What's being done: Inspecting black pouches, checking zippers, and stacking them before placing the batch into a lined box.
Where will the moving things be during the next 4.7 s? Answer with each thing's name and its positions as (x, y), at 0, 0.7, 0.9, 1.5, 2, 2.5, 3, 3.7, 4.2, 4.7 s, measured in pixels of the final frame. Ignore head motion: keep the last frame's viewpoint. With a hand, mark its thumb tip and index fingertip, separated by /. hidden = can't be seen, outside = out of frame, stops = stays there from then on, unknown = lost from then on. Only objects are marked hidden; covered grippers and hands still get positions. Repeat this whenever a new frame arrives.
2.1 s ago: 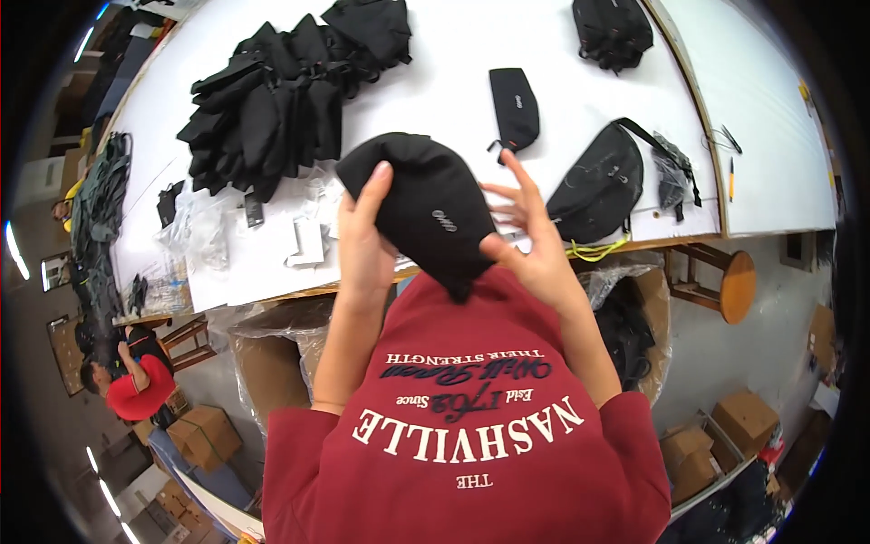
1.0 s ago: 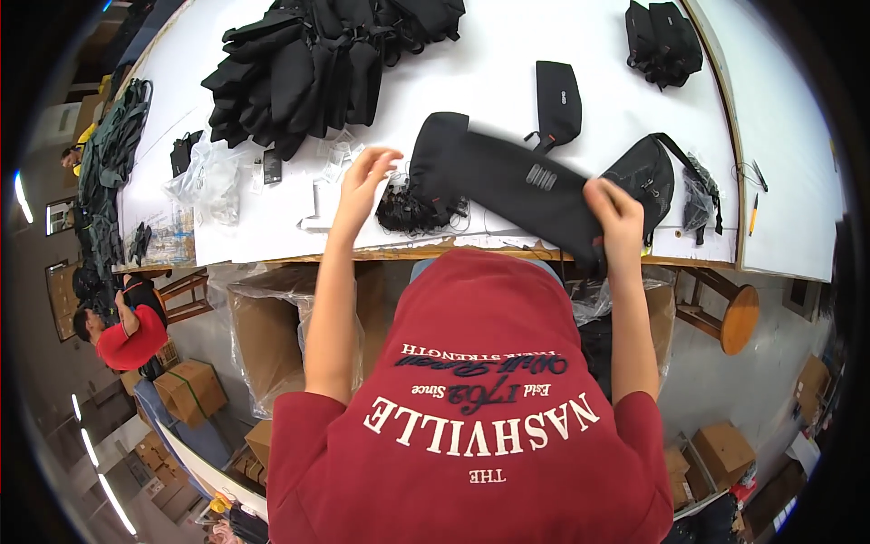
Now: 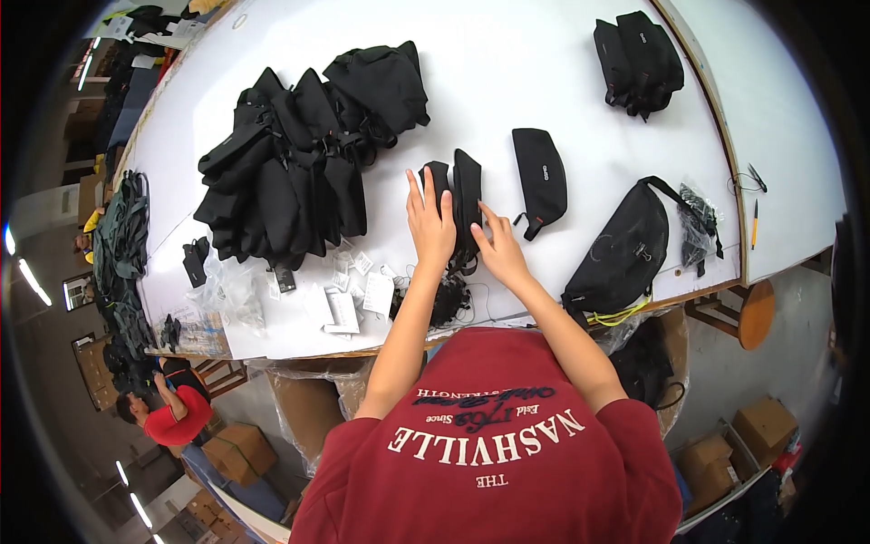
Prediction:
black zippered pouch: (466, 201) (456, 209) (459, 210) (444, 202) (445, 204) (442, 222) stops
black zippered pouch: (540, 174) (542, 175) (535, 180) (471, 198) (468, 202) (468, 220) stops
black zippered pouch: (347, 193) (347, 193) (347, 193) (347, 193) (347, 193) (331, 175) (462, 308) (456, 271) (450, 286) (454, 295)
black zippered pouch: (436, 197) (420, 199) (420, 199) (423, 203) (423, 205) (412, 219) stops
left hand: (448, 195)/(427, 170) (444, 201)/(422, 173) (448, 199)/(426, 170) (477, 206)/(468, 175) (454, 196)/(432, 167) (331, 197)/(329, 194) (438, 336)/(399, 250) (449, 320)/(476, 291) (457, 328)/(462, 299) (455, 332)/(464, 305)
right hand: (472, 231)/(483, 206) (546, 192)/(572, 175) (536, 196)/(555, 183) (478, 220)/(488, 196) (476, 218)/(485, 194) (502, 224)/(507, 197) (519, 325)/(499, 296) (505, 402)/(504, 377) (522, 366)/(522, 359) (516, 369)/(521, 365)

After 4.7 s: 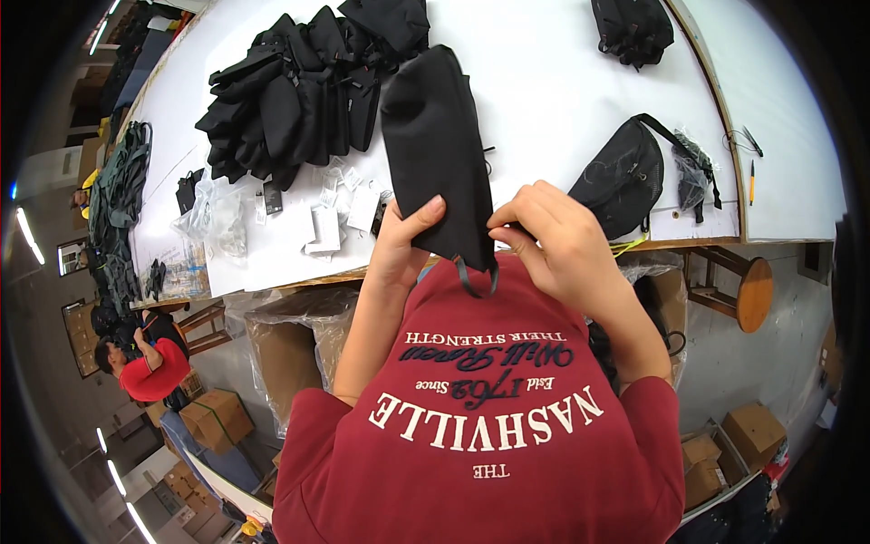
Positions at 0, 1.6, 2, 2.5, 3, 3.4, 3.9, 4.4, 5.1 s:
black zippered pouch: (438, 156) (480, 202) (473, 204) (481, 213) (475, 220) (473, 220) (464, 227) (473, 229) (452, 223)
left hand: (437, 199)/(449, 183) (449, 223)/(431, 234) (460, 232)/(441, 239) (457, 242)/(438, 249) (452, 245)/(442, 247) (456, 248)/(448, 245) (451, 255)/(433, 262) (461, 267)/(440, 270) (420, 211)/(444, 191)
right hand: (504, 231)/(510, 222) (501, 231)/(518, 226) (487, 234)/(499, 228) (487, 247)/(495, 235) (513, 238)/(514, 225) (477, 256)/(478, 210) (509, 241)/(519, 236) (502, 246)/(511, 242) (487, 250)/(488, 241)

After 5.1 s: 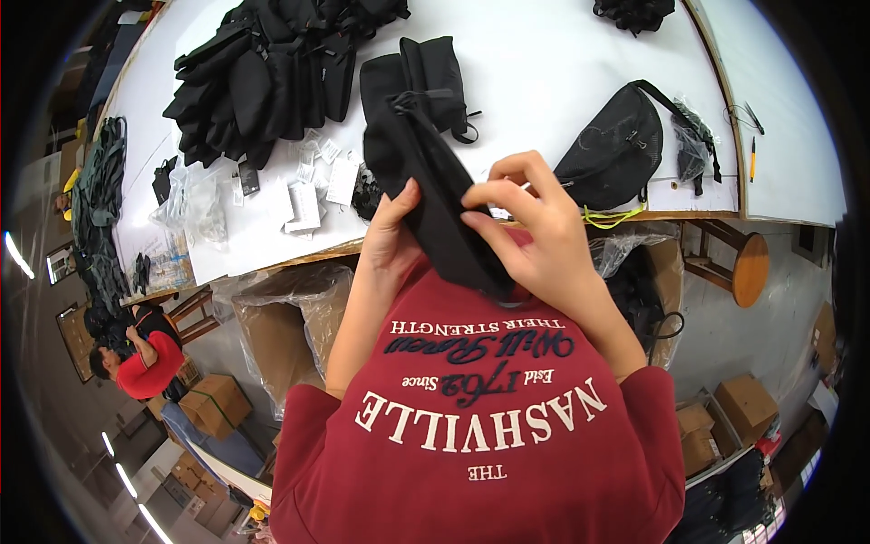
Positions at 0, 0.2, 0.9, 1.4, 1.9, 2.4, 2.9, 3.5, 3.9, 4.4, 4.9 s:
black zippered pouch: (438, 194) (410, 190) (395, 177) (356, 190) (391, 185) (442, 202) (420, 195) (390, 180) (407, 157) (405, 141) (457, 209)
left hand: (402, 182)/(428, 159) (367, 185)/(405, 162) (346, 178)/(383, 151) (317, 201)/(342, 167) (344, 182)/(361, 136) (438, 177)/(443, 150) (395, 144)/(423, 130) (355, 133)/(388, 129) (364, 134)/(382, 116) (354, 136)/(384, 118) (402, 242)/(365, 186)
right hand: (477, 226)/(478, 215) (504, 266)/(491, 255) (508, 262)/(498, 243) (506, 236)/(514, 200) (508, 206)/(521, 186) (484, 106)/(495, 81) (477, 224)/(477, 211) (458, 285)/(454, 276) (460, 244)/(452, 188) (468, 272)/(437, 249) (516, 208)/(511, 161)

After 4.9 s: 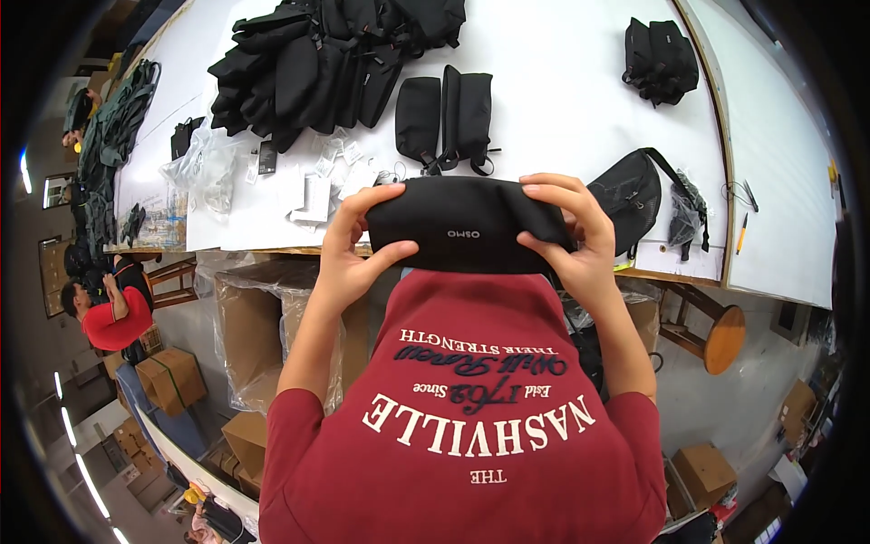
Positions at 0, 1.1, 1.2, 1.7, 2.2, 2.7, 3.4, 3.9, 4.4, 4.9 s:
black zippered pouch: (469, 226) (466, 323) (468, 324) (462, 294) (473, 269) (497, 232) (493, 253) (467, 296) (469, 323) (498, 179)
left hand: (411, 247)/(390, 188) (407, 306)/(405, 298) (408, 307)/(401, 301) (403, 255)/(400, 256) (413, 254)/(420, 238) (441, 243)/(453, 207) (453, 252)/(453, 218) (403, 291)/(413, 287) (414, 313)/(417, 287) (404, 158)/(402, 146)
right hand: (521, 235)/(527, 191) (535, 310)/(535, 292) (535, 313)/(539, 299) (521, 269)/(520, 263) (519, 276)/(520, 246) (540, 217)/(542, 215) (534, 247)/(537, 234) (536, 328)/(540, 312) (525, 332)/(527, 303) (541, 190)/(545, 195)

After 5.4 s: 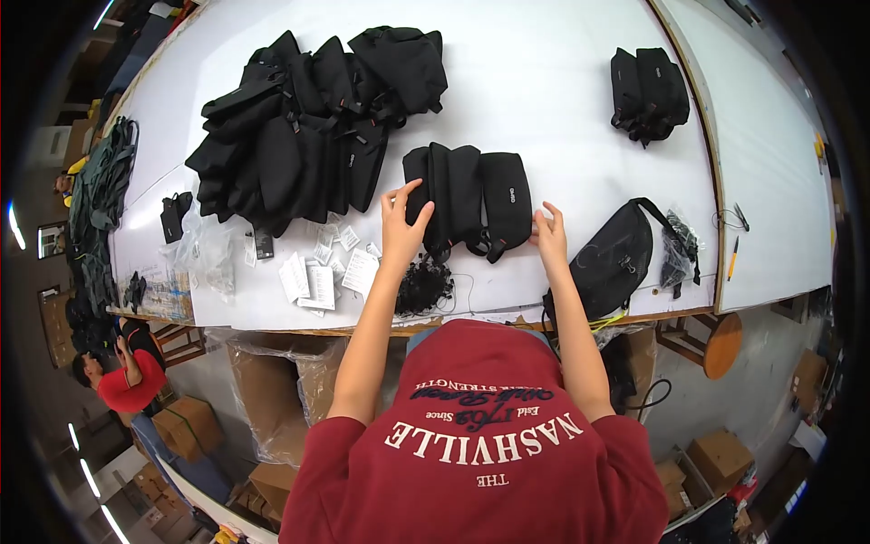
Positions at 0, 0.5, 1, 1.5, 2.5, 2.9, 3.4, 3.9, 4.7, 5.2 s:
black zippered pouch: (506, 199) (501, 195) (486, 189) (493, 189) (504, 198) stops
black zippered pouch: (366, 169) (366, 169) (366, 169) (366, 169) (514, 310) (535, 357) (513, 377) (442, 342) (492, 368) (500, 365)
left hand: (431, 205)/(418, 183) (434, 209)/(418, 178) (441, 205)/(409, 176) (397, 172)/(371, 153) (460, 280)/(439, 227) (468, 321)/(462, 298) (462, 306)/(468, 286) (373, 234)/(388, 227) (450, 362)/(437, 285) (409, 355)/(409, 295)
right hand: (530, 212)/(535, 206) (523, 212)/(518, 202) (479, 215)/(500, 190) (483, 209)/(503, 187) (505, 247)/(481, 261) (499, 309)/(474, 315) (528, 354)/(525, 347) (505, 407)/(502, 407) (532, 338)/(522, 308) (526, 332)/(520, 323)

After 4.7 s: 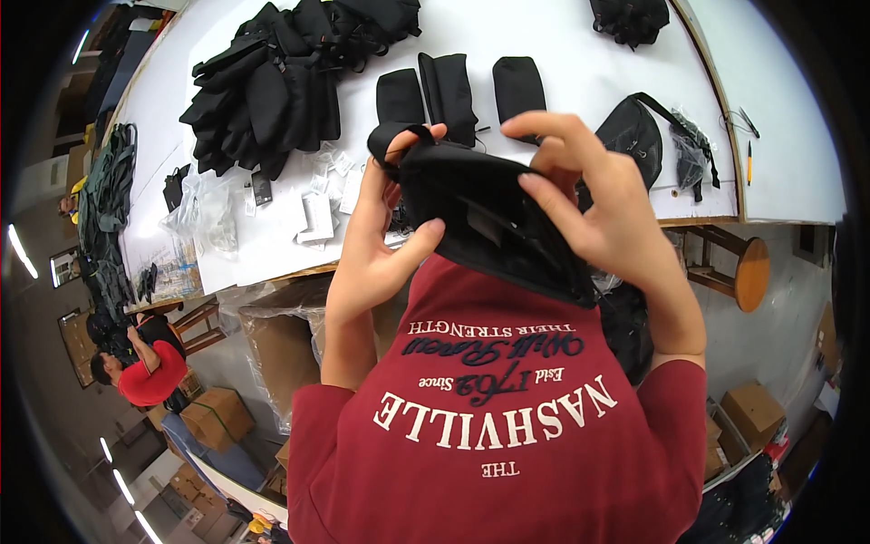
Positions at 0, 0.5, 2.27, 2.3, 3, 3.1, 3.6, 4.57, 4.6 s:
black zippered pouch: (492, 220) (501, 206) (433, 200) (440, 200) (436, 177) (414, 167) (410, 164) (494, 232) (495, 232)
left hand: (442, 221)/(414, 130) (388, 208)/(385, 144) (414, 173)/(432, 145) (417, 170)/(436, 144) (399, 124)/(434, 129) (394, 121)/(413, 133) (383, 121)/(404, 129) (451, 274)/(452, 227) (450, 278)/(456, 231)
right hand: (533, 177)/(509, 127) (522, 164)/(512, 153) (470, 135)/(476, 64) (467, 128)/(465, 62) (469, 175)/(477, 163) (464, 224)/(468, 212) (469, 252)/(469, 241) (539, 247)/(528, 221) (540, 251)/(528, 222)

